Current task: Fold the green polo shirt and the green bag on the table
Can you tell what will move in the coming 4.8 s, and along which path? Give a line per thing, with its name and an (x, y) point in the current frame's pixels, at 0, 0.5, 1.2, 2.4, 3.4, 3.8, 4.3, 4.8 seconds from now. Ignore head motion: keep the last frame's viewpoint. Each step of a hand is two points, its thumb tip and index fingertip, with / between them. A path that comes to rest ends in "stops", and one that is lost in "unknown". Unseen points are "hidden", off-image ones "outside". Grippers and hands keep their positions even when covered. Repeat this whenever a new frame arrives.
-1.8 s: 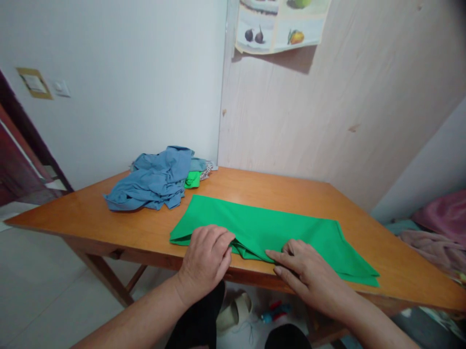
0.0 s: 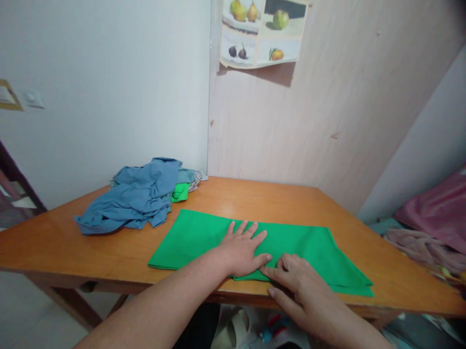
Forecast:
green polo shirt: (258, 248) (246, 245) stops
left hand: (272, 260)/(267, 233) (275, 271)/(267, 232) (274, 270)/(266, 230) unknown
right hand: (273, 291)/(264, 280) (323, 261)/(311, 252) (382, 277)/(371, 270) (376, 283)/(376, 283) (312, 282)/(306, 281) (304, 278)/(309, 289) (292, 276)/(304, 280) (295, 278)/(305, 282)

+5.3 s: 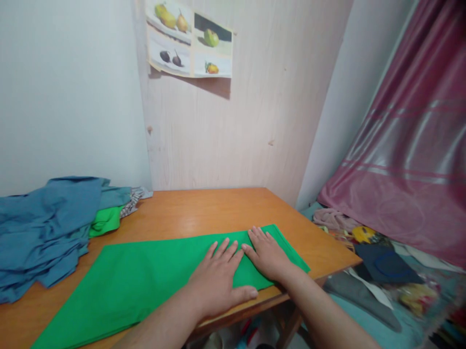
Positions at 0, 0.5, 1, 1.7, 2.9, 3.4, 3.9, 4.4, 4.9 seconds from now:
green polo shirt: (195, 273) (193, 273) (193, 274) (197, 270) (208, 233) (209, 234) (213, 233) stops
left hand: (256, 291)/(246, 250) (252, 283)/(237, 247) (245, 267)/(235, 243) (246, 274)/(234, 242) (232, 229)/(225, 216) (224, 227)/(214, 215) (218, 224)/(214, 215) (201, 226)/(196, 221) (190, 234)/(186, 223)
right hand: (243, 247)/(248, 232) (251, 243)/(262, 228) (263, 241)/(272, 230) (229, 243)/(233, 233) (227, 219)/(229, 212) (225, 216)/(230, 209) (215, 219)/(219, 214) (212, 227)/(218, 215) (212, 226)/(219, 215)

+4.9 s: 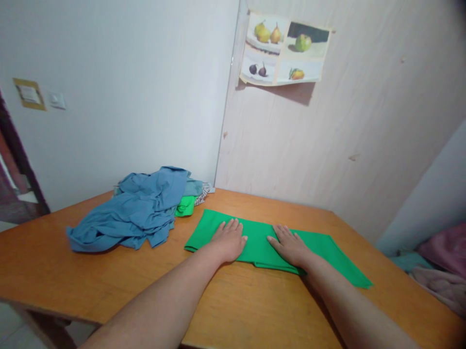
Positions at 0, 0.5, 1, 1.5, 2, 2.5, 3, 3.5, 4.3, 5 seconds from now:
left hand: (246, 238)/(242, 226) (247, 238)/(243, 227) (210, 206)/(214, 212) (203, 212)/(205, 215) unknown
right hand: (267, 237)/(274, 227) (248, 237)/(256, 226) (249, 238)/(256, 226) (240, 242)/(248, 228) unknown

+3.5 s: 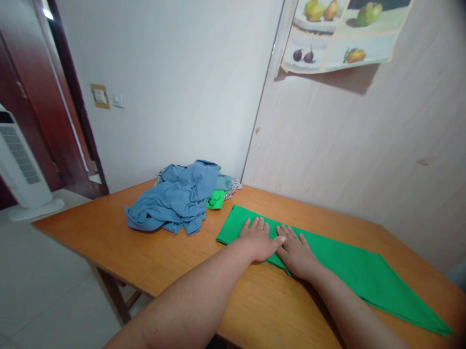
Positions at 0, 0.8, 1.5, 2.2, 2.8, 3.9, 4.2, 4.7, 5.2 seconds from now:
left hand: (285, 237)/(268, 225) (253, 221)/(250, 216) (253, 221)/(241, 209) (267, 228)/(255, 216) (268, 230)/(263, 219) (273, 234)/(269, 222) (274, 234)/(269, 222) (274, 234)/(265, 220) (267, 228)/(252, 214)

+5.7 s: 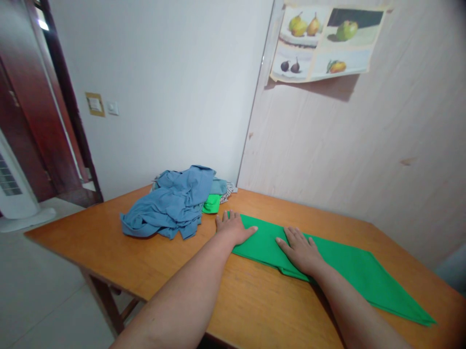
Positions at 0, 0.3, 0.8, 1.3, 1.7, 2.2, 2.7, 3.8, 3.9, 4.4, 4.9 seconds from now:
green polo shirt: (304, 256) (304, 256) (300, 256) (294, 257) (289, 254) (285, 253) (286, 252) (283, 252) (281, 251) stops
left hand: (257, 227)/(238, 213) (250, 223)/(236, 213) (274, 238)/(267, 226) (274, 238)/(266, 226) (273, 239)/(268, 226) (272, 239)/(266, 225) (294, 267)/(285, 241) (292, 266)/(283, 240) unknown

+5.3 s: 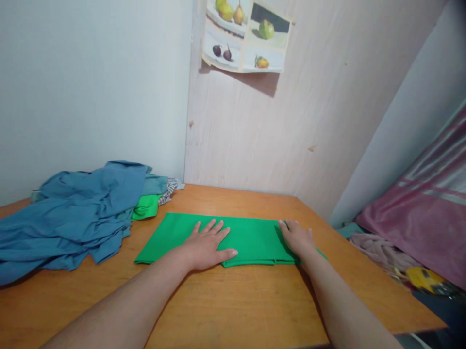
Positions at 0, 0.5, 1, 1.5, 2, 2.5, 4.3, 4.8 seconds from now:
green polo shirt: (232, 240) (235, 241) (244, 240) (243, 242) (243, 241) (245, 241) hidden (243, 245)
right hand: (278, 223)/(283, 222) (270, 227)/(275, 220) (245, 240)/(250, 226) (228, 227)/(233, 217) (224, 231)/(229, 219) (217, 238)/(224, 223) unknown

